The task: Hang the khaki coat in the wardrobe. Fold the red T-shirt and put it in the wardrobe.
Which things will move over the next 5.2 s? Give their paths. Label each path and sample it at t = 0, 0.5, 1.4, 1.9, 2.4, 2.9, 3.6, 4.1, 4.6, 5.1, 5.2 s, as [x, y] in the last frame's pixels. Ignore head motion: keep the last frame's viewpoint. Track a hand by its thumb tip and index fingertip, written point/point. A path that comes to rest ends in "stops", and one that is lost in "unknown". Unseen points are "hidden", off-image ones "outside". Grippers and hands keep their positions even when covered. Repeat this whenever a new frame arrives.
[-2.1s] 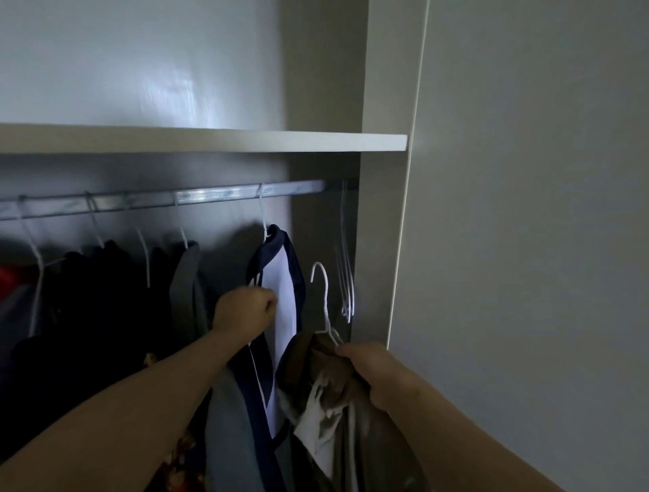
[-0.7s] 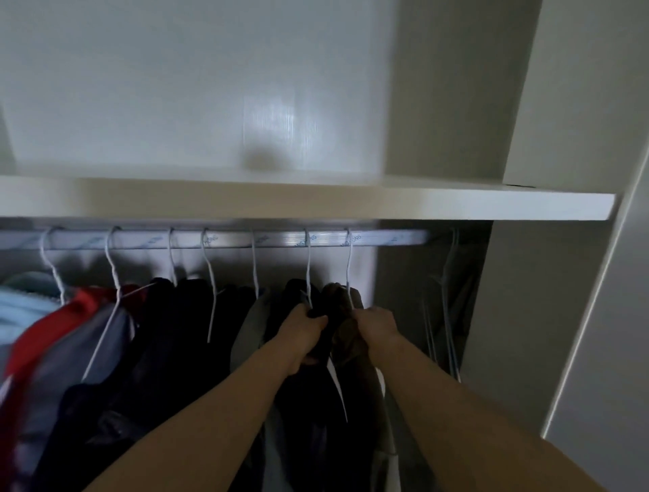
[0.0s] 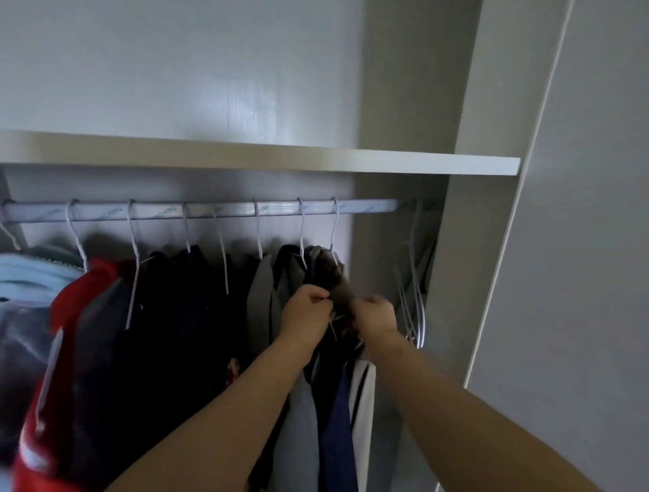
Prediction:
khaki coat on a hanger: [350, 350] [374, 426] hidden hidden hidden hidden hidden hidden hidden hidden hidden
left hand: [324, 302]/[331, 296] outside unknown
right hand: [350, 304]/[350, 307] outside unknown

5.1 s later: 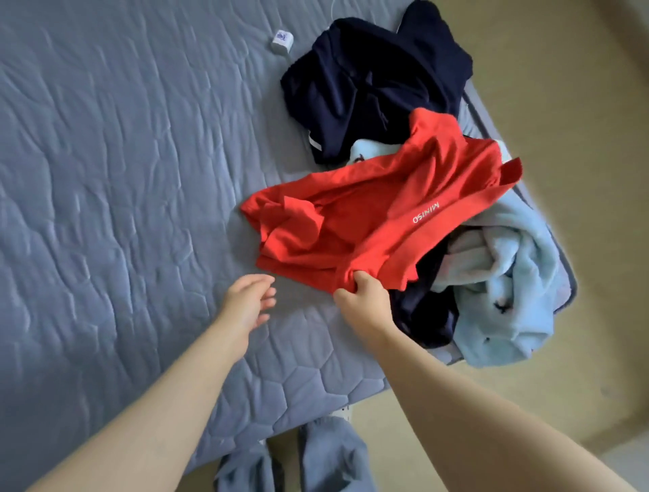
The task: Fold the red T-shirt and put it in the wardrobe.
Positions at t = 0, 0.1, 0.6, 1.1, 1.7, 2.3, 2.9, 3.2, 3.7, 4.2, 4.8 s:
red polo T-shirt: [385, 211] [370, 218] [330, 244] [327, 244] [297, 260] [294, 256] [192, 301] [67, 323] outside outside outside
left hand: [270, 278]/[273, 277] [252, 283]/[256, 283] [171, 375]/[204, 346] [185, 347]/[182, 343] [134, 365]/[141, 349] [157, 357]/[144, 338] outside outside unknown
right hand: [340, 291]/[352, 297] [300, 323]/[314, 325] [199, 369]/[206, 373] [250, 336]/[248, 314] [212, 335]/[201, 320] [185, 347]/[174, 338] [171, 329]/[166, 315] [52, 311]/[51, 283] unknown

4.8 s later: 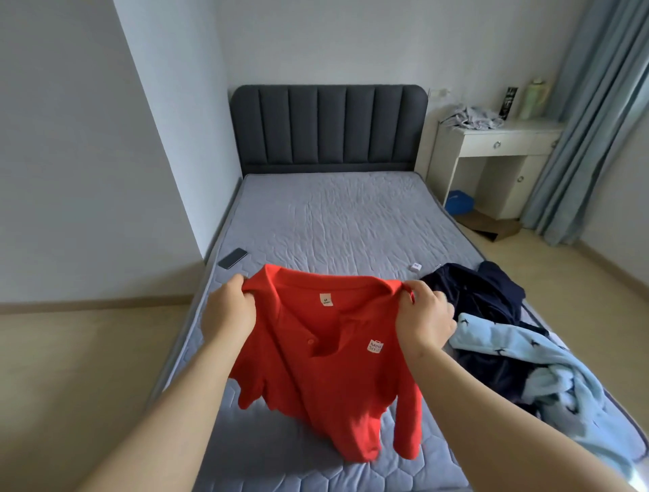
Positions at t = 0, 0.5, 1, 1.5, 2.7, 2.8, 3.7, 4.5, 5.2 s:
red polo T-shirt: [327, 357] [317, 335] [308, 308] [310, 317] [317, 347] stops
left hand: [240, 290]/[247, 292] [239, 259]/[236, 250] [269, 258]/[267, 256] [300, 287]/[300, 273] [323, 438]/[319, 415] [322, 439]/[321, 417] [332, 424]/[335, 419] [325, 434]/[331, 430] [280, 415]/[275, 425]
right hand: [410, 289]/[404, 281] [419, 261]/[415, 256] [365, 254]/[361, 255] [328, 277]/[335, 265] [379, 412]/[376, 408] [388, 416]/[387, 413] [366, 413]/[381, 408] [401, 430]/[396, 423] [327, 419]/[333, 414]

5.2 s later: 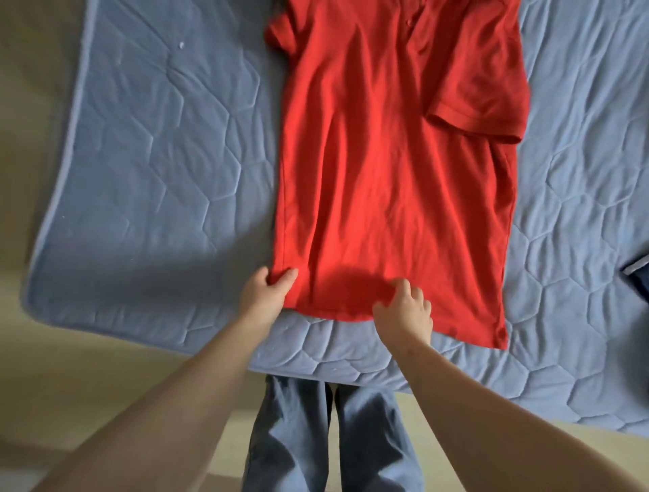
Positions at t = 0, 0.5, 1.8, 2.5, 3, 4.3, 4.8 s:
red polo T-shirt: [396, 157] [391, 158] [386, 166] [376, 178] [368, 179] [368, 151] [387, 160]
left hand: [294, 269]/[284, 276] [260, 299]/[275, 274] [257, 286]/[238, 272] [271, 280]/[250, 278] [269, 75]/[287, 103] [242, 23]/[222, 5] [342, 112]/[328, 65]
right hand: [382, 302]/[392, 285] [338, 305]/[348, 276] [370, 314]/[353, 285] [346, 313]/[348, 304] [354, 159]/[374, 151] [349, 162]/[376, 153] [410, 150]/[408, 118]

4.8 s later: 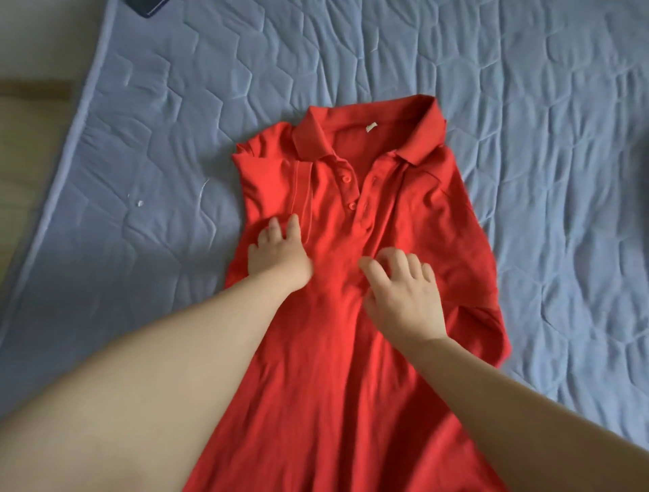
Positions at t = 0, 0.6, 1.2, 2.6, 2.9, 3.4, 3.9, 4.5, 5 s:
red polo T-shirt: [355, 304] [376, 308] [389, 306] [400, 288] [415, 287] [376, 292] [383, 290] [380, 291] [366, 307]
left hand: [305, 252]/[288, 209] [380, 271]/[369, 226] [429, 274]/[417, 232] [453, 195]/[464, 140] [449, 159]/[446, 164] [420, 205]/[417, 194] [453, 169]/[448, 161] [464, 256]/[449, 232] [451, 316]/[428, 294]
right hand: [377, 297]/[370, 265] [527, 220]/[506, 218] [557, 226]/[567, 226] [549, 255]/[553, 261] [567, 202]/[594, 203] [465, 291]/[473, 261] [482, 258]/[481, 255] [481, 344]/[490, 348] [501, 483]/[508, 489]

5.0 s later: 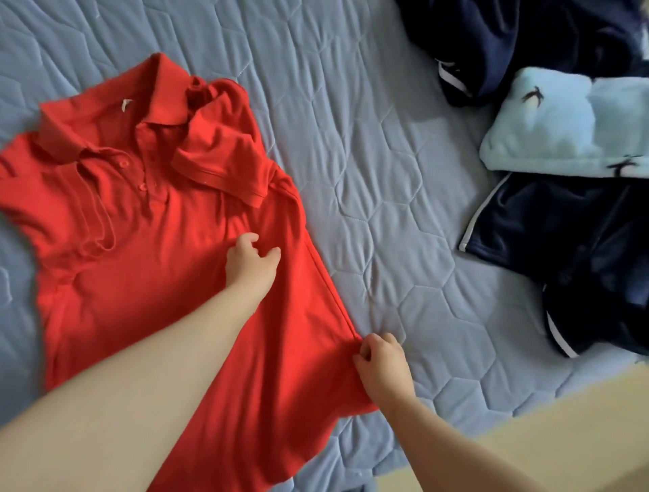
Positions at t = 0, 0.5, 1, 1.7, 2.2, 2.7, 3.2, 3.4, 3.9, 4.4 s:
red polo T-shirt: [188, 274] [197, 282] [221, 287] [208, 279] [105, 311] [110, 321] [118, 316] [112, 324] [108, 331] [110, 337]
left hand: [275, 246]/[256, 236] [280, 256]/[257, 241] [249, 231]/[235, 212] [227, 150]/[216, 159] [37, 200]/[28, 188] [40, 242]/[25, 242] [120, 383]/[114, 369] [119, 428]/[111, 414] outside/[109, 486] outside
right hand: [359, 353]/[361, 354] [362, 377]/[372, 366] [394, 377]/[403, 371] [362, 383]/[367, 367] [166, 470]/[141, 461] [160, 480]/[141, 466] [168, 470]/[165, 469] [184, 476]/[178, 481] outside/[218, 453] outside/[188, 457]

